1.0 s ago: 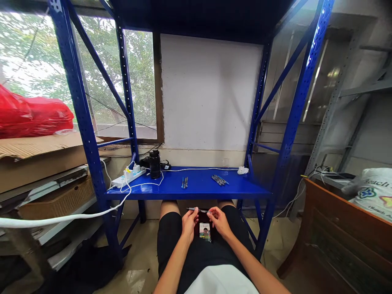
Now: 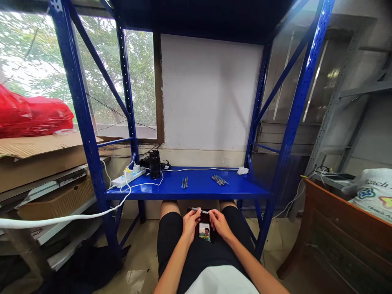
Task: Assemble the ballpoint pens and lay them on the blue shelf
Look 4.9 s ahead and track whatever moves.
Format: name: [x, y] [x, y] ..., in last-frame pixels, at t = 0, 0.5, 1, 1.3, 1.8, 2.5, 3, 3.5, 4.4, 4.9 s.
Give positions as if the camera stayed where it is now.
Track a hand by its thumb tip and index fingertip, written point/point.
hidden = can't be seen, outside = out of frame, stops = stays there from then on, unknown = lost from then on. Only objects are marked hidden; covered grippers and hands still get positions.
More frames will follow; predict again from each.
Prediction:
left hand: [202, 210]/[201, 209] [206, 213]/[206, 212] stops

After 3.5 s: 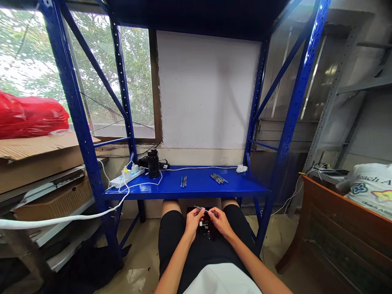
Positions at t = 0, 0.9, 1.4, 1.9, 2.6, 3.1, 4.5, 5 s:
grey and black ballpoint pen: [202, 209] [202, 209] [202, 209] [202, 209] [203, 209] [218, 181] [211, 177] [189, 180]
right hand: [209, 212]/[209, 216] [211, 210]/[209, 216] [211, 210]/[209, 218] [211, 210]/[209, 217] [211, 208]/[211, 215] [225, 170]/[221, 176] [222, 176]/[216, 180] [191, 183]/[188, 182]

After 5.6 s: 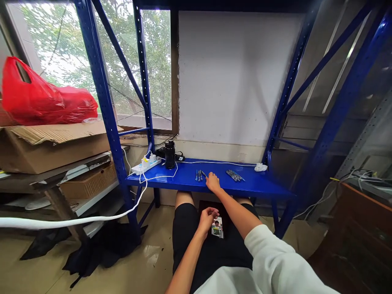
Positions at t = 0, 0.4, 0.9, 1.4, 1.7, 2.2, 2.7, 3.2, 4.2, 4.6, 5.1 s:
grey and black ballpoint pen: [205, 175] [213, 167] [230, 162] [221, 171] [220, 172] [224, 167] [218, 170] [203, 176] stops
grey and black ballpoint pen: hidden hidden hidden hidden hidden hidden hidden hidden [233, 175] [229, 173] [222, 203]
left hand: [220, 210]/[218, 212] [220, 209]/[218, 212] [220, 211]/[219, 213] [220, 211]/[219, 213] [220, 210]/[219, 213] [220, 210]/[218, 214] [220, 210]/[219, 214] [220, 210]/[218, 213] [219, 210]/[217, 212] [216, 204]/[215, 205] [221, 198]/[222, 194]
right hand: [206, 178]/[207, 177] [213, 169]/[214, 169] [229, 160]/[225, 166] [221, 162]/[217, 168] [221, 162]/[216, 171] [217, 164]/[215, 174] [212, 174]/[212, 176] [202, 175]/[203, 174] [233, 178]/[235, 178] [234, 175]/[233, 178] [228, 206]/[224, 212]

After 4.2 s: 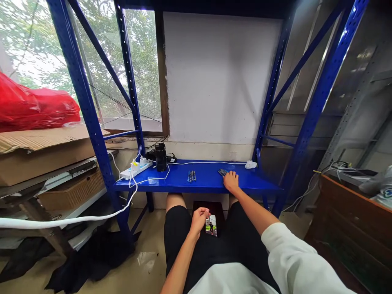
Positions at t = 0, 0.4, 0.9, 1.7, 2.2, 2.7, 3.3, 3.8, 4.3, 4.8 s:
grey and black ballpoint pen: [225, 174] [220, 172] [214, 202] [214, 189] [212, 167] [212, 169] [213, 171] [212, 171] [210, 171] [206, 169]
left hand: [211, 209]/[210, 212] [208, 203]/[208, 204] [212, 197]/[213, 193] [212, 185]/[212, 185] [211, 164]/[210, 164] [213, 168]/[212, 168] [214, 171]/[213, 171] [214, 169]/[214, 170] [212, 170]/[212, 170] [206, 166]/[205, 167]
right hand: [225, 177]/[226, 176] [225, 174]/[224, 177] [219, 205]/[216, 210] [219, 191]/[215, 197] [216, 171]/[214, 172] [215, 172]/[212, 172] [216, 172]/[213, 172] [216, 173]/[215, 174] [215, 174]/[214, 174] [217, 173]/[214, 171]

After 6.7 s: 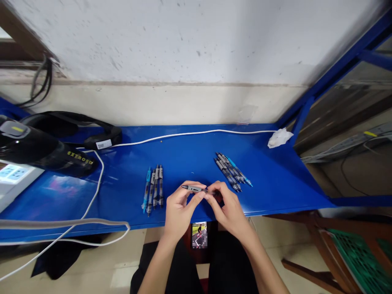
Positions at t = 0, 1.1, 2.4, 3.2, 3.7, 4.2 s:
right hand: [208, 196]/[207, 194] [207, 195]/[207, 200] [208, 195]/[206, 199] [209, 194]/[209, 204] [208, 195]/[209, 208] [208, 195]/[205, 203]

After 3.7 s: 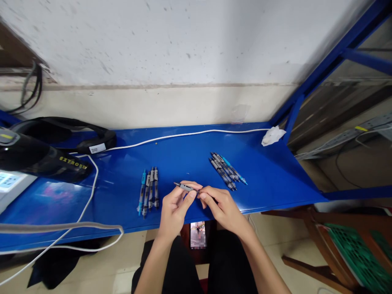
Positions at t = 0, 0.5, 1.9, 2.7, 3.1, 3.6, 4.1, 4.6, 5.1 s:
grey and black ballpoint pen: [190, 189] [190, 189] [190, 190] [190, 191] [195, 189] [196, 195] [199, 192] [207, 147] [212, 146]
left hand: [195, 192]/[201, 189] [193, 191]/[198, 188] [194, 192]/[195, 189] [194, 193]/[196, 191] [194, 191]/[194, 188] [198, 196]/[199, 195] [202, 200]/[201, 187] [192, 192]/[194, 184] [184, 188]/[189, 185]
right hand: [202, 194]/[204, 207] [202, 195]/[200, 203] [206, 194]/[203, 199] [207, 192]/[204, 203] [207, 193]/[204, 195] [211, 189]/[208, 202] [216, 169]/[212, 176] [215, 126]/[218, 139] [225, 127]/[223, 140]

